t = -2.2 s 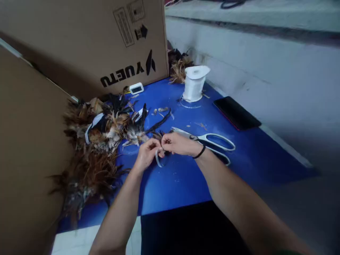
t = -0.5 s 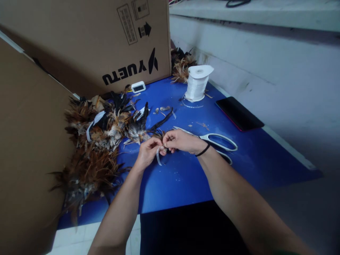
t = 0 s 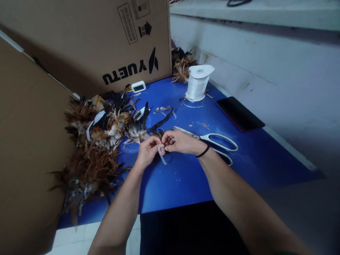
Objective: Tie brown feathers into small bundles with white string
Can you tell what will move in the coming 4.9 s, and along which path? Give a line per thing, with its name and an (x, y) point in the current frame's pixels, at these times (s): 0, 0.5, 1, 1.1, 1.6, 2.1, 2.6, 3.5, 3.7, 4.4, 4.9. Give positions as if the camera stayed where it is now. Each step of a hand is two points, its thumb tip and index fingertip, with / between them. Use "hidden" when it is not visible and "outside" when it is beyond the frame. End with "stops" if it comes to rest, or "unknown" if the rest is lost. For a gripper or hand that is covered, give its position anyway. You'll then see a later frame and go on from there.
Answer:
piece of white string: (161, 155) (155, 144) (166, 144) (166, 142) (168, 140) (165, 143) (166, 142) (171, 144) (170, 145) (165, 143) (165, 141)
left hand: (165, 145)/(160, 144) (163, 144)/(160, 140) (163, 144)/(159, 137) (163, 145)/(159, 137) (162, 145)/(162, 136) (164, 145)/(160, 137) (166, 143)/(158, 140) (167, 146)/(162, 139) (168, 147)/(162, 139) (167, 143)/(159, 137) (166, 142)/(156, 134)
right hand: (166, 149)/(164, 145) (162, 142)/(164, 143) (165, 143)/(163, 140) (164, 143)/(163, 142) (166, 144)/(166, 145) (165, 143)/(166, 145) (171, 139)/(166, 139) (168, 142)/(167, 144) (168, 143)/(168, 146) (166, 140)/(166, 142) (172, 136)/(167, 135)

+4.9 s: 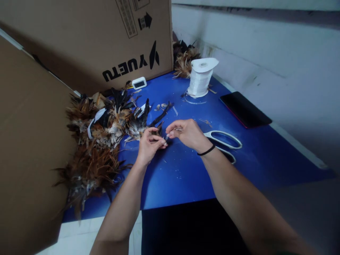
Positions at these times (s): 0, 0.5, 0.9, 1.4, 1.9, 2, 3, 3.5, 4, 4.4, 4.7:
small brown feather bundle: (160, 133) (161, 132) (159, 133) (166, 144) (163, 143) (163, 143) (161, 138) (161, 136) (161, 136) (159, 137) (157, 137)
piece of white string: (166, 138) (167, 138) (166, 140) (162, 132) (152, 149) (152, 149) (153, 152) (150, 149) (151, 149) (149, 145) (147, 143)
left hand: (167, 140)/(157, 131) (169, 142)/(164, 141) (170, 145)/(166, 144) (166, 142)/(162, 142) (166, 143)/(161, 142) (166, 143)/(161, 142) (168, 146)/(162, 145) (167, 145)/(161, 144) (167, 144)/(162, 143) (165, 143)/(159, 143) (163, 142)/(156, 141)
right hand: (173, 133)/(168, 133) (172, 136)/(165, 135) (168, 138)/(163, 138) (166, 135)/(164, 138) (165, 140)/(164, 143) (165, 140)/(165, 143) (165, 146)/(166, 147) (164, 145)/(165, 145) (164, 142)/(165, 145) (163, 140)/(164, 143) (162, 140)/(163, 142)

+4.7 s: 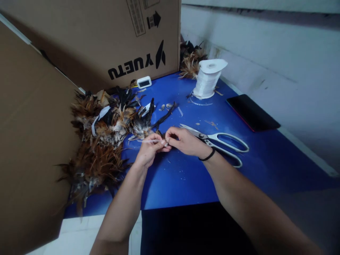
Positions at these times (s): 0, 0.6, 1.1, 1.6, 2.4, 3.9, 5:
small brown feather bundle: (163, 137) (161, 134) (161, 133) (161, 131) (168, 131) (166, 138) (166, 142)
piece of white string: (152, 142) (154, 144) (159, 142) (156, 129) (159, 137) (156, 136) (152, 135)
left hand: (168, 142)/(161, 141) (165, 143)/(159, 142) (165, 142)/(158, 140) (166, 141)/(159, 138) (162, 139)/(153, 135) (162, 137)/(148, 134) (157, 135)/(144, 133)

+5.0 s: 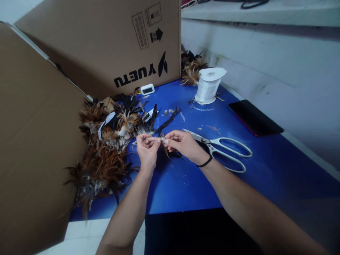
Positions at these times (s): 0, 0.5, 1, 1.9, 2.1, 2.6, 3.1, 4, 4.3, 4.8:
small brown feather bundle: (169, 146) (169, 144) (163, 130) (152, 132) (149, 132) (152, 127) (147, 127) stops
piece of white string: (156, 140) (156, 139) (156, 131) (172, 145) (173, 141) (160, 136) (160, 133) (165, 136) (167, 137) (165, 138)
large silver scissors: (218, 145) (218, 145) (218, 145) (218, 145) (218, 145) (213, 147) (214, 162) (188, 181) (187, 177) (186, 176)
left hand: (160, 139)/(148, 137) (161, 140)/(147, 137) (168, 146)/(157, 141) (161, 139)/(160, 140) (156, 136)/(157, 137) (154, 136)/(153, 134) (154, 136)/(152, 135) (156, 139)/(155, 142) (158, 140)/(158, 144) (159, 140)/(160, 144)
right hand: (165, 142)/(167, 141) (169, 138)/(169, 142) (166, 138)/(168, 137) (167, 135)/(169, 136) (187, 135)/(185, 135) (217, 150)/(213, 146) (211, 163)/(215, 149) (178, 182)/(179, 174) (177, 176)/(176, 171) (175, 176)/(177, 172)

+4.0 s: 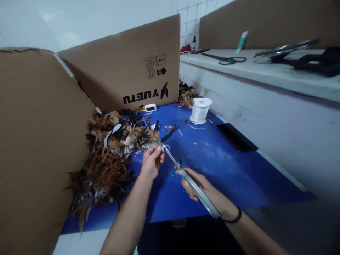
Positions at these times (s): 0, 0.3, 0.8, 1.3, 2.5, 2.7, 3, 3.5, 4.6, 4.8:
small brown feather bundle: (155, 137) (156, 137) (156, 138) (158, 138) (157, 140) (153, 140) (159, 139) (158, 147) (130, 173) hidden
large silver scissors: (189, 180) (188, 177) (187, 177) (188, 176) (193, 176) (201, 171) (211, 161) (211, 163) (213, 161) (213, 161)
left hand: (161, 147)/(160, 150) (163, 148)/(162, 152) (164, 149)/(164, 152) (165, 150)/(164, 153) (164, 149)/(162, 151) (160, 147)/(159, 149) (163, 148)/(160, 147) (157, 160)/(156, 160) (128, 172)/(128, 170) (130, 149)/(129, 149)
right hand: (180, 183)/(180, 179) (179, 178)/(178, 176) (178, 178)/(179, 177) (181, 177)/(178, 175) (187, 176)/(181, 173) (194, 174)/(193, 165) (209, 166)/(211, 154) (210, 167)/(211, 162) (164, 162)/(164, 164) (164, 162)/(164, 163)

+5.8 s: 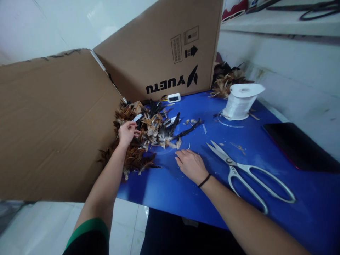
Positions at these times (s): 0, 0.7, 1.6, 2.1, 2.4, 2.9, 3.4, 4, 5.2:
left hand: (135, 126)/(137, 124) (136, 138)/(138, 139) (130, 153)/(136, 151) (151, 141)/(144, 139) (151, 129)/(149, 129) (150, 126)/(149, 126) (154, 127)/(151, 125) (149, 147)/(147, 149) (149, 131)/(148, 130)

